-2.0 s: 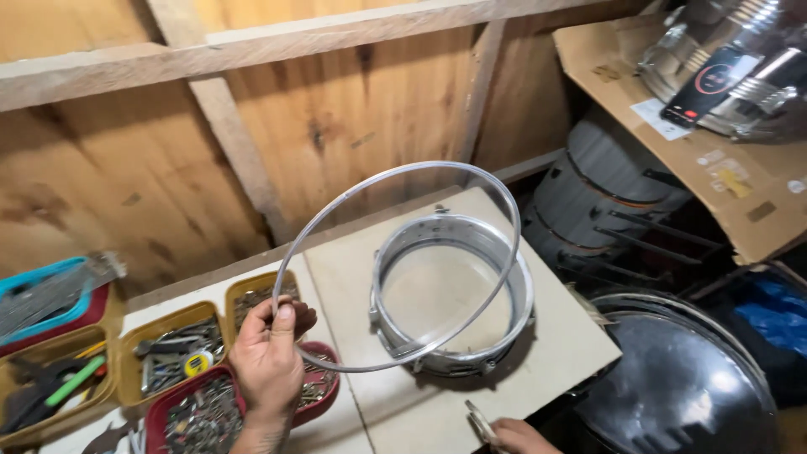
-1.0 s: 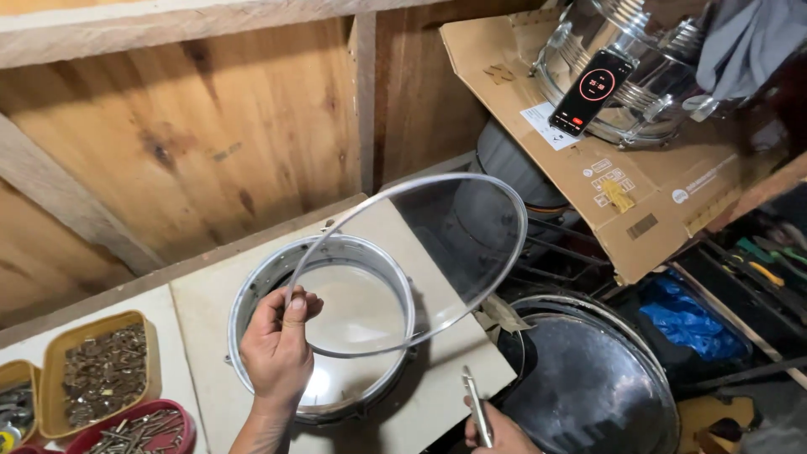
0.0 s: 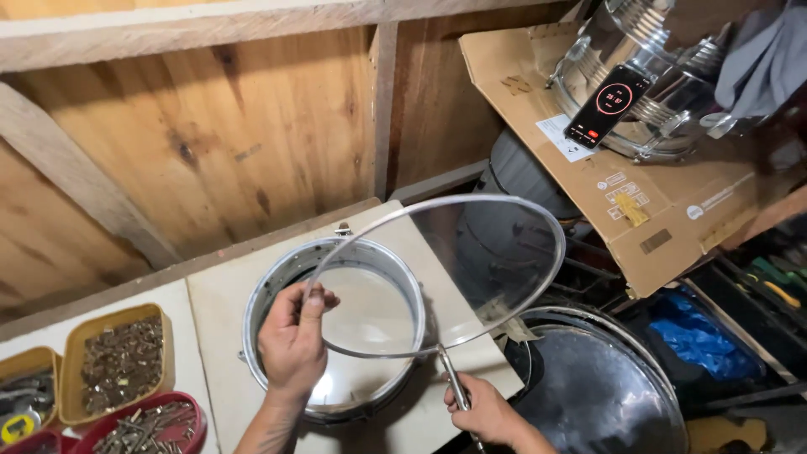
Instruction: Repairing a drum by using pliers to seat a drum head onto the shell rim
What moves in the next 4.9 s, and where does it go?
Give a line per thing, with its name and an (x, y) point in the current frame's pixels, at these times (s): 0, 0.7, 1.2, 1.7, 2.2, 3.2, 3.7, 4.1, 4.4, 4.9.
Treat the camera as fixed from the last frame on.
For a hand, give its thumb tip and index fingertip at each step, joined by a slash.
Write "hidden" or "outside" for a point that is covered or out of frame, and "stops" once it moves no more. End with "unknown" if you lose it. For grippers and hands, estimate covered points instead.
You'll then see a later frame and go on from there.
clear drum head with metal rim: (434, 275) (327, 215) (410, 248) (440, 263) (433, 277) (440, 285) (447, 291) (456, 298) (457, 300) (462, 300)
silver locking pliers: (460, 396) (500, 401) (490, 371) (471, 391) (465, 385) stops
left hand: (314, 295)/(319, 288) (216, 278)/(218, 269) (293, 267)/(310, 271) (335, 281)/(347, 295) (331, 295)/(343, 311) (338, 300)/(344, 310) (347, 305)/(352, 318) (361, 317)/(365, 331) (363, 320)/(368, 331) (365, 320)/(373, 327)
right hand: (459, 417)/(447, 399) (533, 389)/(475, 382) (515, 368)/(466, 359) (476, 434)/(458, 382) (470, 419)/(456, 391) (469, 412)/(454, 399) (463, 394)/(467, 400) stops

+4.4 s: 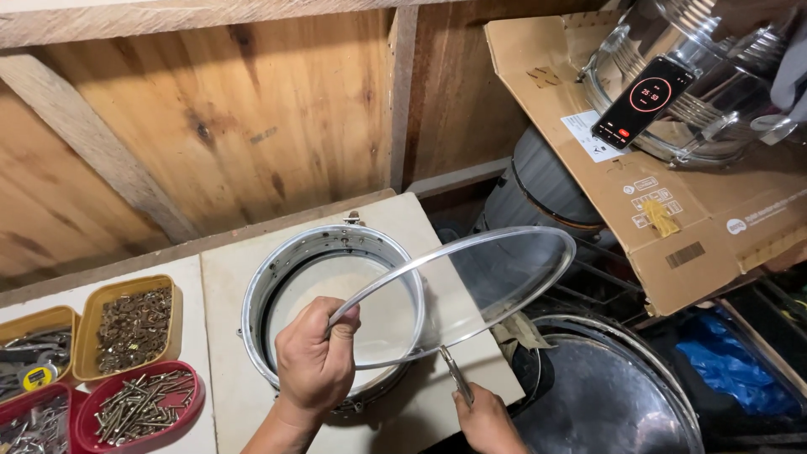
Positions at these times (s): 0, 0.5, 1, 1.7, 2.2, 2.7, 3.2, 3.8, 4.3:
clear drum head with metal rim: (450, 298) (455, 298) (442, 277) (433, 275) (436, 281) (430, 271) (453, 300) (430, 272) (439, 278)
silver locking pliers: (460, 381) (461, 382) (451, 365) (446, 359) (446, 362) (448, 362) (442, 366) (507, 380) (463, 387)
left hand: (348, 310)/(354, 321) (350, 309)/(359, 317) (340, 289)/(346, 297) (377, 346)/(378, 346) (384, 342)/(392, 343) stops
right hand: (456, 394)/(464, 405) (456, 396)/(459, 402) (449, 378)/(451, 383) (447, 374)/(446, 379) (446, 379)/(445, 380) (450, 381)/(444, 366) (450, 394)/(432, 368) (545, 381)/(479, 369) (461, 425)/(450, 383)

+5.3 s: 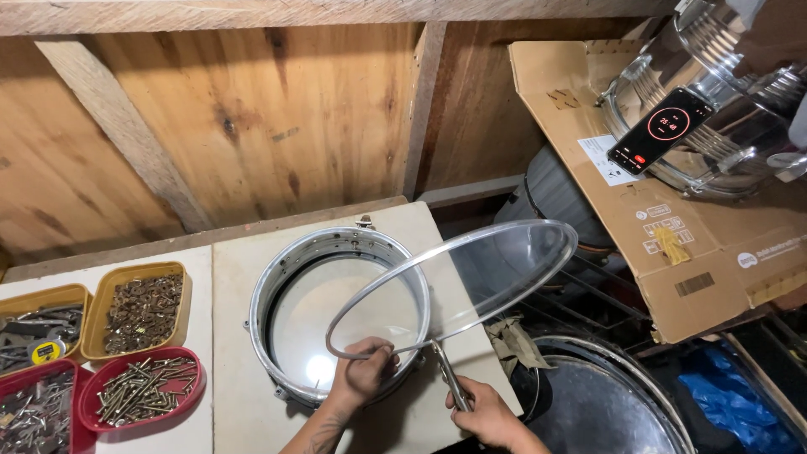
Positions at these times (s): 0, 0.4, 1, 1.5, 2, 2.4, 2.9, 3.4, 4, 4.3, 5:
clear drum head with metal rim: (451, 289) (447, 282) (448, 284) (445, 281) (439, 275) (454, 293) (448, 285) (451, 288) (451, 289) (446, 282) (451, 289)
right hand: (457, 415)/(451, 405) (449, 400)/(445, 390) (449, 394)/(446, 394) (454, 405)/(448, 396) (460, 407)/(450, 403) (466, 411)/(448, 401) (470, 407)/(455, 395) (465, 403)/(452, 395) (450, 388)/(455, 398) (452, 391)/(453, 395) (471, 397)/(460, 393)

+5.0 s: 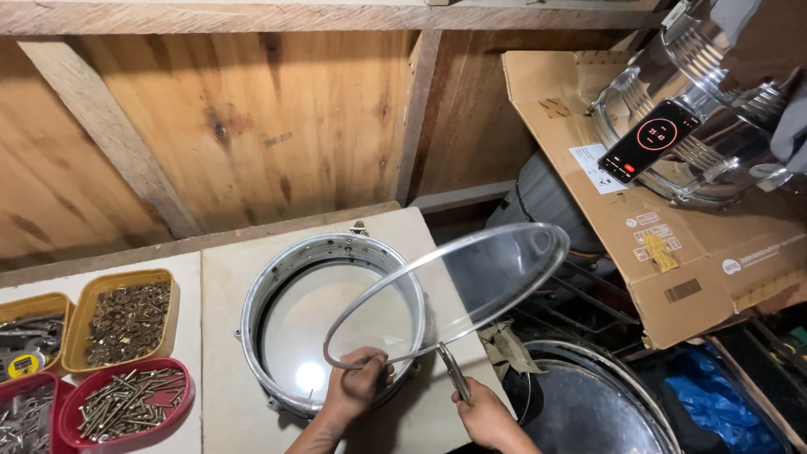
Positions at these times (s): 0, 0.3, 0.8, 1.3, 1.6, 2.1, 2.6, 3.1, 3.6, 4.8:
clear drum head with metal rim: (446, 295) (444, 293) (443, 293) (442, 293) (440, 291) (442, 292) (435, 284) (444, 290) (442, 306) (414, 300)
silver locking pliers: (456, 376) (456, 375) (453, 376) (452, 378) (452, 379) (452, 379) (453, 376) (451, 376) (435, 384) (419, 393)
right hand: (466, 404)/(456, 399) (465, 402)/(456, 399) (460, 402)/(454, 397) (457, 402)/(449, 397) (455, 400)/(449, 396) (453, 395)/(450, 386) (459, 396)/(452, 392) (448, 388)/(459, 403) (432, 397)/(441, 411) (418, 410)/(421, 415)

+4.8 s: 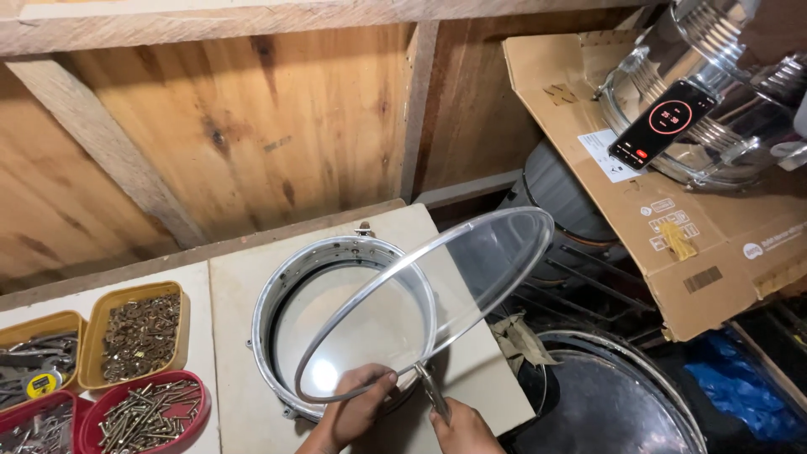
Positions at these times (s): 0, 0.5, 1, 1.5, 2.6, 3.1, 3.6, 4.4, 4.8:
clear drum head with metal rim: (425, 304) (424, 288) (417, 285) (458, 329) (446, 316) (445, 310) (451, 317) stops
left hand: (394, 375)/(398, 383) (389, 370)/(399, 369) stops
right hand: (434, 414)/(438, 419) (436, 423)/(429, 423) (442, 418)/(443, 425) (446, 417)/(454, 425) (441, 412)/(442, 419) (437, 409)/(443, 418) (446, 409)/(452, 411) (444, 404)/(453, 411) (444, 407)/(447, 414)

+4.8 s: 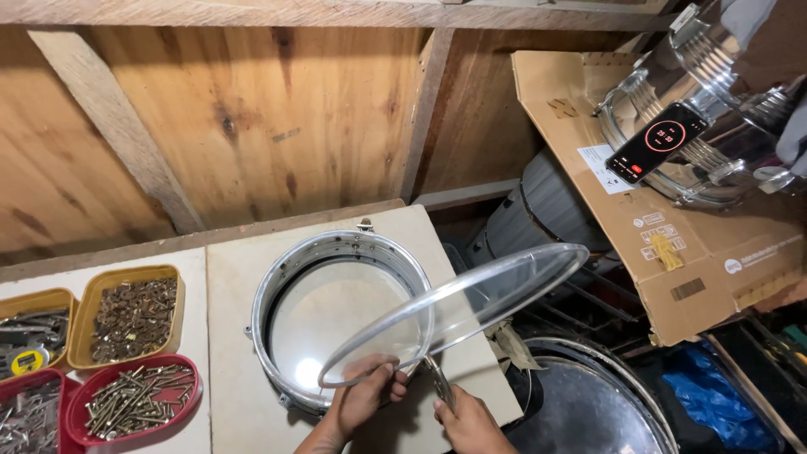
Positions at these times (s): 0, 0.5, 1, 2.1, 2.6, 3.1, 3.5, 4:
clear drum head with metal rim: (453, 315) (450, 312) (464, 331) (460, 325) (460, 324) (457, 321) (460, 324) (464, 330)
right hand: (439, 401)/(441, 408) (445, 398)/(452, 403) (443, 396)/(448, 404) (449, 392)/(456, 395) (447, 393)/(453, 394) (448, 391)/(453, 392) stops

